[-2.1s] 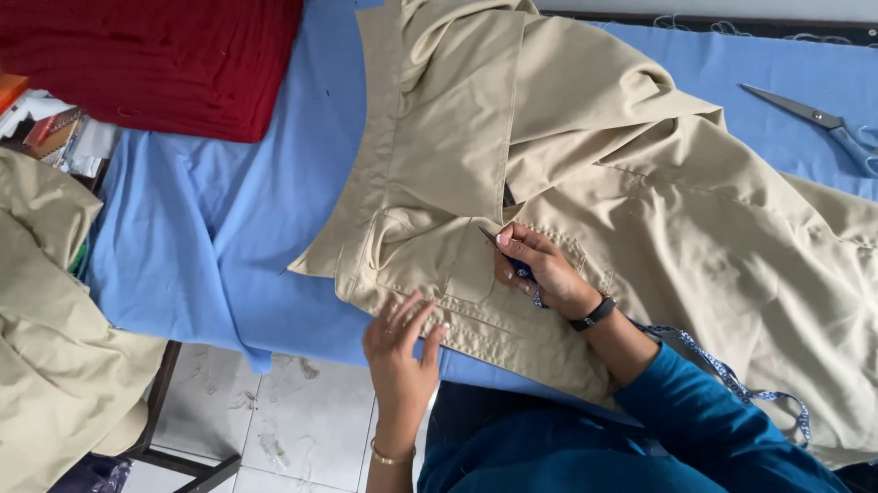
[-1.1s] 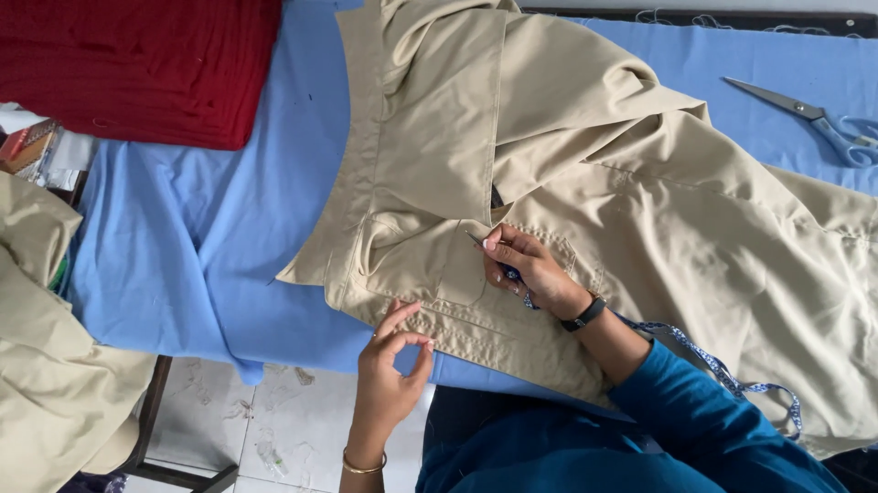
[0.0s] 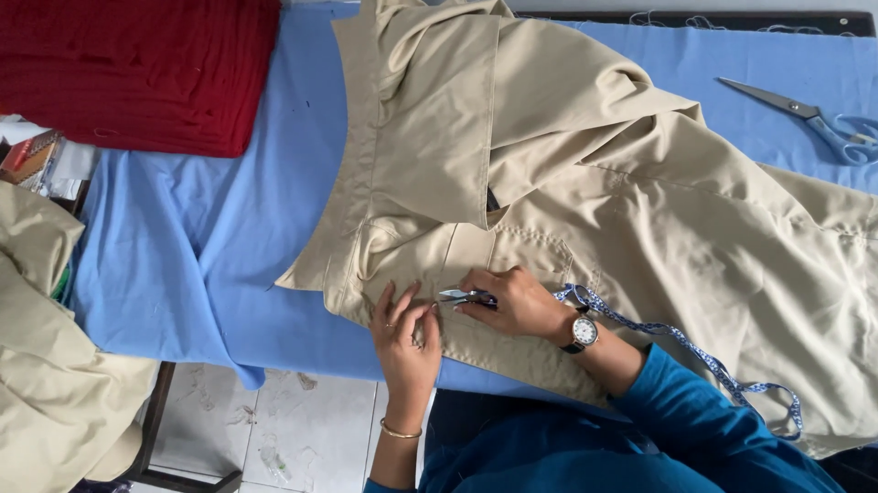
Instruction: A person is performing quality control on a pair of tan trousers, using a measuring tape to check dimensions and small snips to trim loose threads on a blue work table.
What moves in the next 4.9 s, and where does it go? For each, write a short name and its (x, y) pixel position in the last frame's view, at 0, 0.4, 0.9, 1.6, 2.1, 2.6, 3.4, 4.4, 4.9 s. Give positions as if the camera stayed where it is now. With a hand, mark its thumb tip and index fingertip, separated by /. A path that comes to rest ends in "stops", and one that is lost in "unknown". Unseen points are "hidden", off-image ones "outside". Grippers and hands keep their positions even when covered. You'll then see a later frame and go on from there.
small dark thread snips with blue patterned lanyard: (468, 297) (464, 304) (465, 305) (481, 295) (493, 253) (463, 287) stops
left hand: (432, 307)/(431, 307) (431, 311)/(433, 314) (429, 313)/(432, 313) (452, 383)/(452, 393) (442, 287)/(439, 290) (432, 289)/(435, 292) stops
right hand: (460, 308)/(465, 291) (456, 308)/(461, 299) (459, 308)/(466, 300) (469, 314)/(469, 299) (484, 259)/(487, 248) (458, 300)/(466, 281) (457, 296)/(467, 280) stops

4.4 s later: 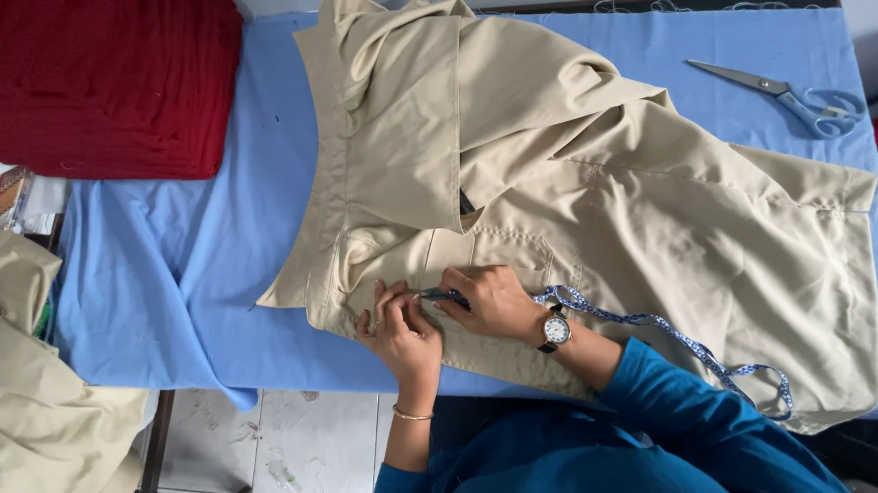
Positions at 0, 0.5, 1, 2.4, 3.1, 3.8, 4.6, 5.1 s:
small dark thread snips with blue patterned lanyard: (443, 294) (443, 295) (461, 274) (469, 264) (469, 264) (446, 290) (458, 351) (445, 308)
left hand: (414, 294)/(414, 302) (416, 293)/(415, 301) (389, 327)/(399, 327) (520, 468)/(541, 453) (432, 326)/(410, 311) (304, 354)/(317, 353) (401, 335)/(394, 325) (416, 316)/(416, 316)
right hand: (438, 307)/(445, 290) (433, 305)/(443, 289) (448, 284)/(456, 280) (456, 275)/(466, 267) (457, 274)/(463, 268) (435, 301)/(439, 275) (438, 373)/(436, 370) (441, 314)/(450, 299)

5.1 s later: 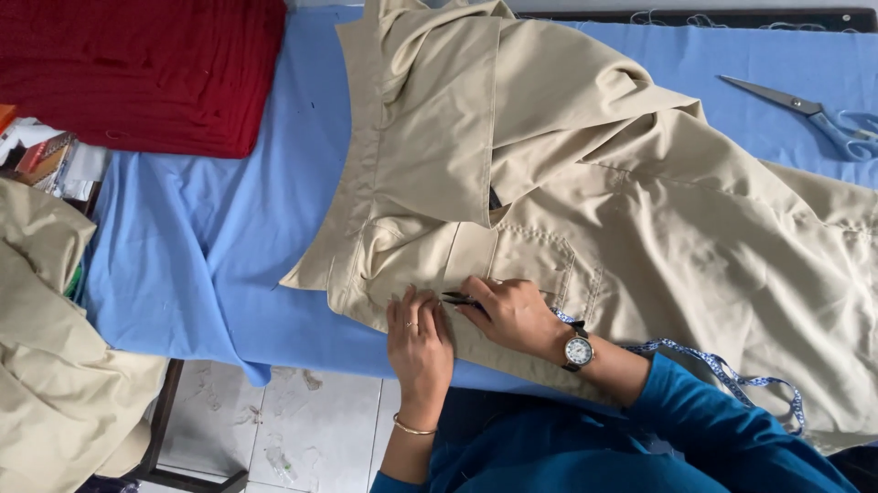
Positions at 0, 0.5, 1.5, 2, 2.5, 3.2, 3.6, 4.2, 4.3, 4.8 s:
small dark thread snips with blue patterned lanyard: (465, 300) (458, 303) (458, 262) (451, 262) (458, 259) (455, 257) (452, 267) (454, 275) stops
left hand: (436, 305)/(437, 306) (434, 309)/(438, 309) (451, 304)/(427, 295) (470, 304)/(425, 282) (464, 294)/(436, 282) (448, 292)/(442, 293) stops
right hand: (460, 306)/(470, 292) (456, 309)/(470, 306) (457, 268)/(450, 256) (452, 269)/(446, 255) (458, 254)/(447, 256) (453, 274)/(446, 252) (448, 285)/(450, 257) stops

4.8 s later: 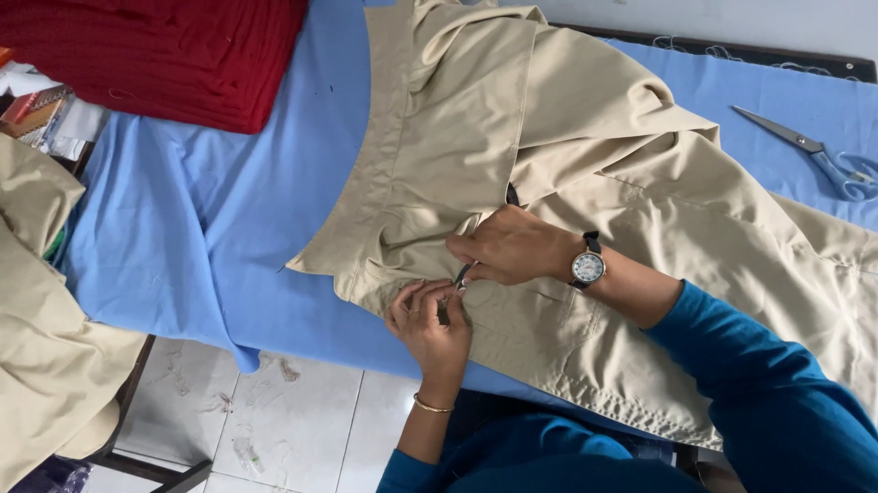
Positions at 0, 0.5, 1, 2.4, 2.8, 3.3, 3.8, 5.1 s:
small dark thread snips with blue patterned lanyard: (465, 271) (465, 273) (464, 273) (494, 302) (465, 333) (461, 408) (493, 298) (459, 307)
left hand: (458, 290)/(454, 293) (460, 288)/(455, 295) (460, 287)/(454, 295) (349, 326)/(369, 347) (380, 305)/(366, 276) (373, 305)/(366, 279) (428, 315)/(418, 305) (420, 318)/(426, 307)
right hand: (464, 281)/(469, 256) (465, 280)/(471, 256) (465, 282)/(470, 256) (476, 324)/(469, 254) (504, 310)/(442, 288) (475, 400)/(429, 402) (478, 309)/(474, 292) (455, 320)/(465, 301)

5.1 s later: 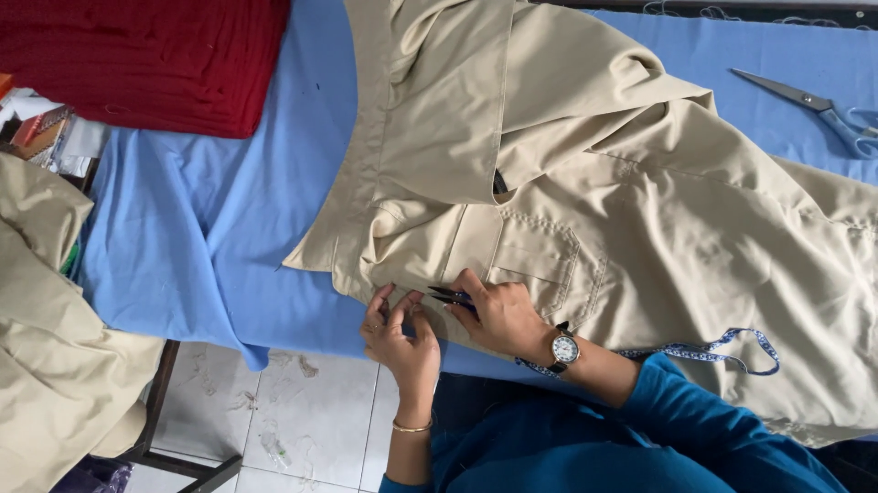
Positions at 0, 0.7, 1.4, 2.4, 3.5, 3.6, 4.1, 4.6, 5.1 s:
small dark thread snips with blue patterned lanyard: (454, 297) (448, 307) (463, 285) (443, 300) (442, 301) (441, 304) (496, 263) (497, 257) (497, 256)
left hand: (416, 311)/(422, 299) (418, 314)/(424, 301) (422, 302)/(425, 313) (417, 302)/(419, 311) (417, 301)/(418, 311) (417, 306)/(420, 312) (395, 275)/(345, 239) (297, 291)/(271, 288) (287, 267)/(280, 261)
right hand: (451, 310)/(459, 291) (443, 315)/(447, 296) (460, 297)/(463, 277) (450, 305)/(446, 310) (446, 306)/(442, 307) (446, 308)/(444, 302) (494, 271)/(491, 263) (495, 266)/(493, 257) (495, 265)/(494, 255)

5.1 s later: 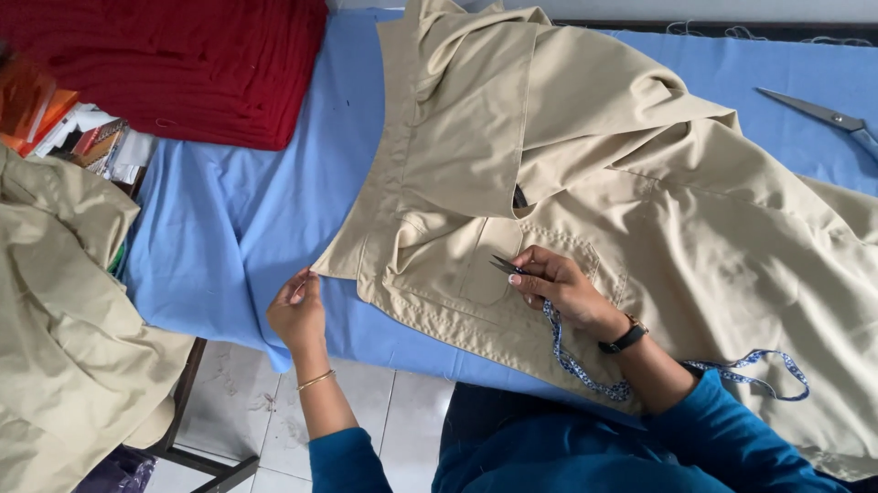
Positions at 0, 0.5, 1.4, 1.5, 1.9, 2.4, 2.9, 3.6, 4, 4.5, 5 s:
left hand: (313, 274)/(307, 268) (310, 274)/(306, 272) (306, 316)/(298, 308) (312, 302)/(295, 293) (312, 279)/(306, 271) (315, 285)/(310, 274) (314, 281)/(309, 274) (336, 350)/(339, 351) (266, 372)/(267, 348) (311, 253)/(309, 257) (401, 229)/(387, 218)

